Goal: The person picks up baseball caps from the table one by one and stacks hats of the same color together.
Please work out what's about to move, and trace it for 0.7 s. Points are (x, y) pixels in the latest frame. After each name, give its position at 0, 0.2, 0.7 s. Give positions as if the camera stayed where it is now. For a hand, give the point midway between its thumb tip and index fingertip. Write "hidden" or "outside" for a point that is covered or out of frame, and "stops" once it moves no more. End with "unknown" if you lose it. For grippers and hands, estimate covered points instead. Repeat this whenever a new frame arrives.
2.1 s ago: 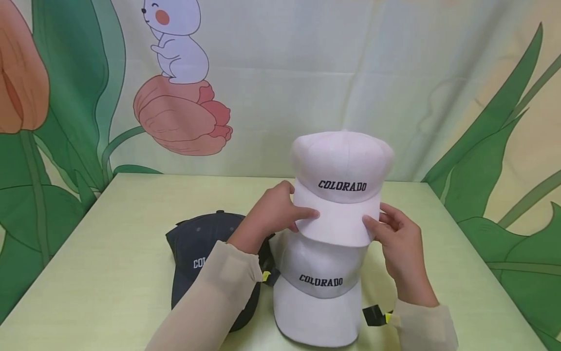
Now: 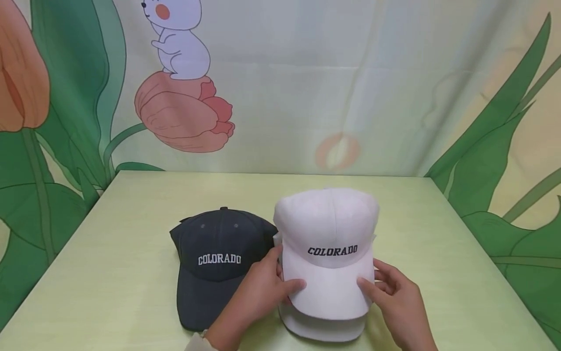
white Colorado baseball cap: (327, 252) (328, 258) (327, 274)
left hand: (288, 252) (288, 256) (285, 267)
right hand: (348, 257) (348, 262) (345, 277)

